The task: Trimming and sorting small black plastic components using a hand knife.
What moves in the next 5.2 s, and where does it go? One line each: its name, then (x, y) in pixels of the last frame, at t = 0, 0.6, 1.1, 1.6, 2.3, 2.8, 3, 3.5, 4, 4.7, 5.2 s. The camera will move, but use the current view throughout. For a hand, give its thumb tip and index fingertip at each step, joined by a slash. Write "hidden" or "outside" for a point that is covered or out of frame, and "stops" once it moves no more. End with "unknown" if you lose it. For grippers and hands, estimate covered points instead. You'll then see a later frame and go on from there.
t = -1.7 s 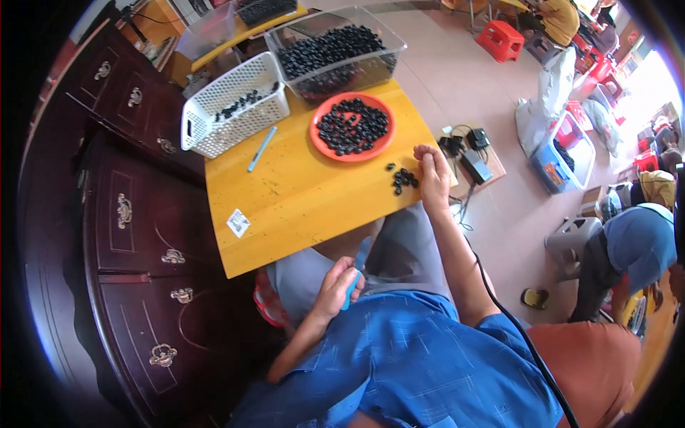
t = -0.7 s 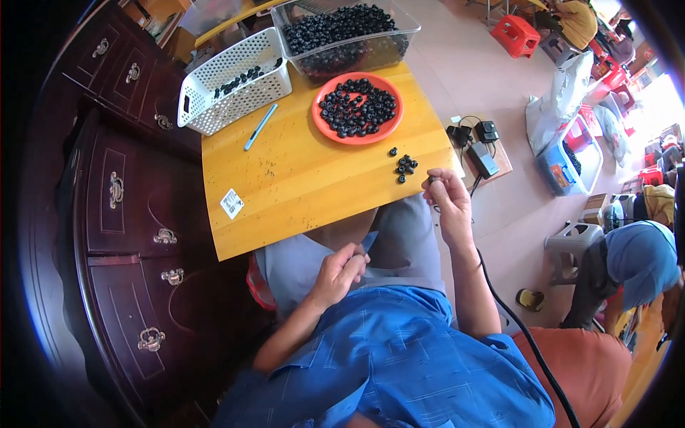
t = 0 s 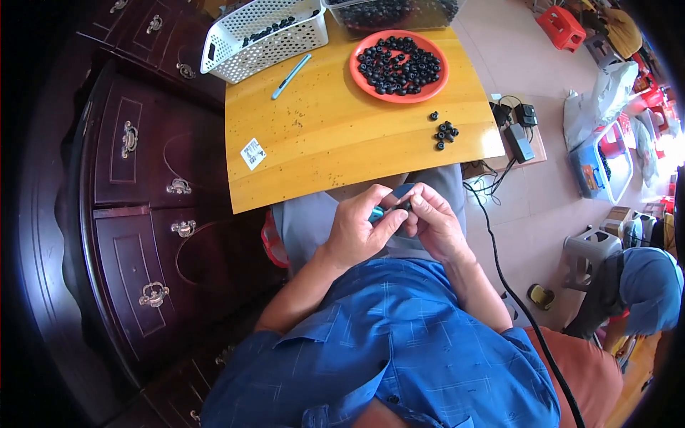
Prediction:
knife with teal handle: (385, 207) (379, 220) (384, 213) (385, 208) (385, 206) (362, 208) (366, 214) (365, 217) (370, 206) (379, 222) (388, 202)
small black plastic component: (407, 205) (403, 206) (403, 211) (402, 214) (402, 210) (439, 184) hidden hidden hidden hidden hidden
small black plastic component: (440, 146) (440, 146) (440, 146) (440, 146) (440, 146) (440, 146) (440, 146) (437, 143) (413, 183) (405, 203) (403, 212)
left hand: (404, 213)/(400, 201) (402, 212)/(398, 208) (400, 213)/(385, 211) (407, 220)/(379, 215) (411, 218)/(383, 212) (388, 212)/(369, 211) (390, 220)/(372, 221) (387, 220)/(369, 224) (396, 210)/(386, 201) (402, 214)/(402, 202) (413, 224)/(385, 211)
right hand: (418, 194)/(405, 200) (414, 195)/(402, 202) (412, 201)/(402, 203) (407, 202)/(403, 206) (407, 200)/(394, 202) (450, 168)/(435, 172) (441, 154)/(440, 157) (438, 149)/(442, 143) (421, 176)/(411, 186) (411, 193)/(399, 203) (411, 200)/(397, 210)

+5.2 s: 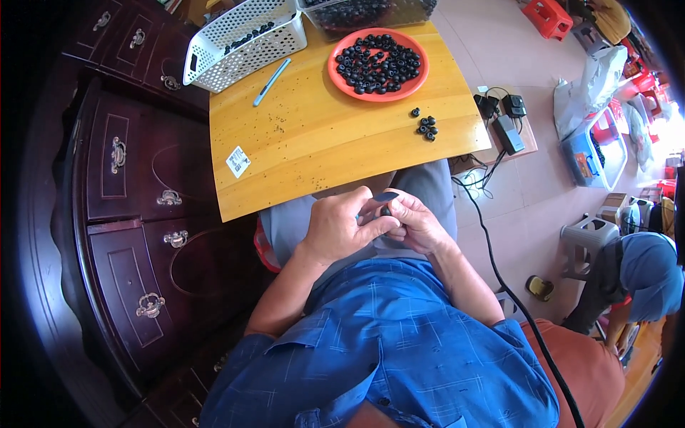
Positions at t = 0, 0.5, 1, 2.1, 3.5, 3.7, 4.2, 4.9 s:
knife with teal handle: (371, 202) (374, 205) (371, 210) (356, 230) (375, 221) (361, 221) (357, 214) (371, 207)
small black plastic component: (430, 137) (430, 137) (430, 137) (429, 138) (396, 204) (385, 201) (387, 203) (386, 208)
left hand: (398, 223)/(369, 212) (398, 220)/(368, 213) (395, 221)/(365, 217) (375, 221)/(362, 235) (393, 214)/(393, 198) (384, 209)/(379, 195) (387, 213)/(367, 209) (397, 219)/(371, 208)
right hand: (394, 200)/(381, 210) (393, 199)/(387, 208) (388, 201)/(388, 208) (432, 147)/(435, 146) (395, 191)/(390, 207) (391, 192)/(385, 206) (395, 193)/(385, 205) (395, 199)/(385, 204)

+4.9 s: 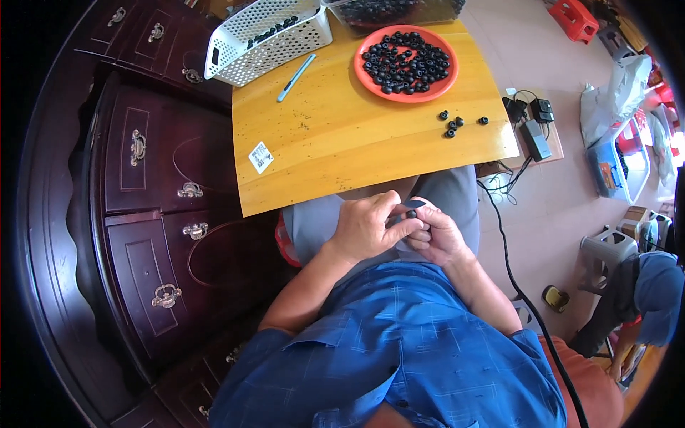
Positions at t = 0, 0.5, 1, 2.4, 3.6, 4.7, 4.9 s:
knife with teal handle: (396, 211) (399, 210) (393, 211) (400, 221) (388, 224) (395, 202) (396, 199)
small black plastic component: (411, 214) (412, 214) (426, 205) hidden hidden hidden hidden
small black plastic component: (483, 120) (483, 120) (483, 120) (421, 213) (408, 207) stops
left hand: (421, 225)/(396, 212) (421, 220)/(396, 216) (421, 224)/(391, 220) (421, 226)/(414, 207) (406, 211)/(405, 202) (418, 217)/(389, 209) (420, 216)/(389, 208)

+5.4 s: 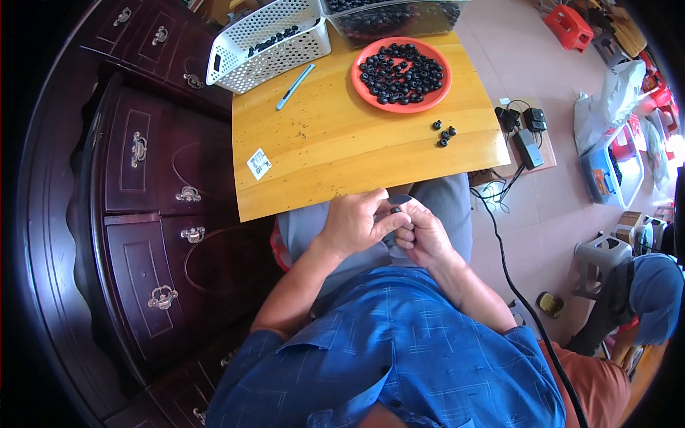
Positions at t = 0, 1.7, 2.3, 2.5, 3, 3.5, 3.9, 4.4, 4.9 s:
knife with teal handle: (385, 204) (366, 222) (365, 217) (377, 207) (383, 219) (389, 214) (397, 204) (380, 209) (384, 222)
small black plastic component: (452, 131) (451, 131) (455, 149) (428, 196) (413, 208) (411, 203) (410, 199) (408, 194) (413, 205)
left hand: (411, 219)/(382, 214) (387, 224)/(374, 232) (372, 195)/(380, 210) (408, 213)/(404, 192) (411, 216)/(412, 201) (414, 205)/(413, 194) (422, 198)/(423, 183) (406, 197)/(406, 187) (412, 211)/(410, 201)
right hand: (405, 204)/(400, 205) (454, 138)/(453, 126) (459, 144)/(451, 151) (433, 188)/(419, 202) (416, 203)/(407, 217) (420, 191)/(416, 206) (432, 185)/(420, 194) (421, 182)/(403, 191) (419, 196)/(409, 206)

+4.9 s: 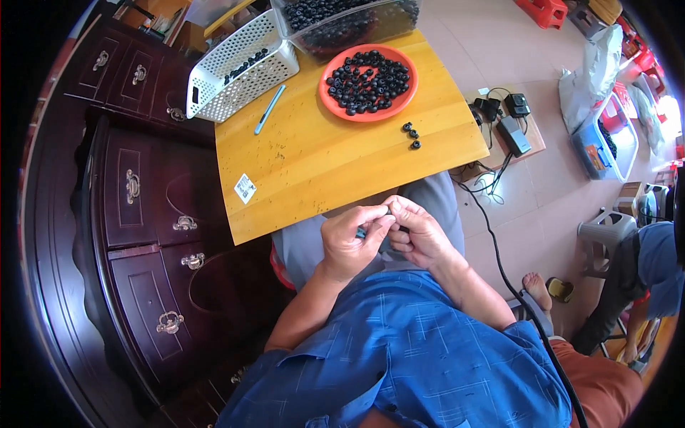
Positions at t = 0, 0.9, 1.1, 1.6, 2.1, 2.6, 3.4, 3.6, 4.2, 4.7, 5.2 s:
knife with teal handle: (363, 231) (371, 220) (370, 222) (368, 225) (350, 228) (362, 231) (402, 152) (404, 150) (393, 195) (383, 212) (386, 207)
small black plastic component: (389, 212) (384, 225) (384, 226) (383, 225) (388, 217) hidden hidden hidden hidden hidden hidden
small black plastic component: (415, 144) (415, 144) (415, 144) (415, 144) (415, 144) (415, 144) hidden hidden (415, 191) (412, 204) (409, 206)
left hand: (390, 218)/(386, 208) (398, 236)/(370, 226) (397, 236)/(369, 228) (393, 234)/(364, 235) (383, 229)/(364, 229) (388, 225)/(380, 216) (419, 154)/(407, 148) (418, 153)/(409, 142) (412, 198)/(402, 199) (408, 212)/(410, 198) (418, 221)/(386, 212)
right hand: (396, 201)/(387, 212) (389, 214)/(387, 223) (389, 215)/(387, 223) (384, 215)/(384, 219) (394, 204)/(384, 216) (392, 203)/(380, 216) (419, 192)/(406, 197) (423, 187)/(412, 195) (427, 187)/(409, 193) (423, 193)/(416, 202) (418, 193)/(417, 206)

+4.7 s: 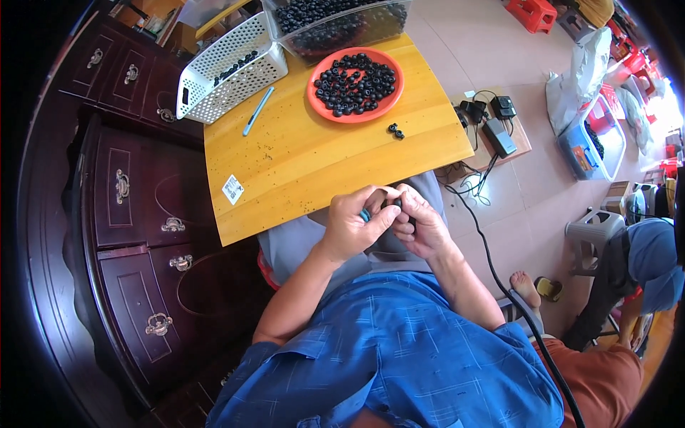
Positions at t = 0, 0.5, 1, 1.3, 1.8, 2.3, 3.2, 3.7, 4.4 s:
knife with teal handle: (369, 212) (371, 207) (371, 207) (372, 209) (341, 235) (338, 232) (348, 221) (347, 214) (361, 205)
small black plastic component: (399, 135) (399, 135) (399, 135) (399, 135) (399, 135) (407, 138) (371, 201) (372, 200) (379, 213)
left hand: (394, 211)/(395, 197) (404, 220)/(372, 212) (400, 218)/(374, 213) (394, 218)/(370, 217) (369, 231)/(354, 235) (363, 230)/(350, 236) (368, 211)/(370, 197) (376, 206)/(364, 198) (392, 224)/(362, 212)
right hand: (408, 192)/(401, 202) (403, 193)/(402, 205) (392, 198)/(391, 206) (393, 195)/(393, 203) (404, 138)/(405, 141) (399, 140)/(411, 136) (379, 193)/(370, 209) (383, 190)/(378, 207) (387, 201)/(362, 211)

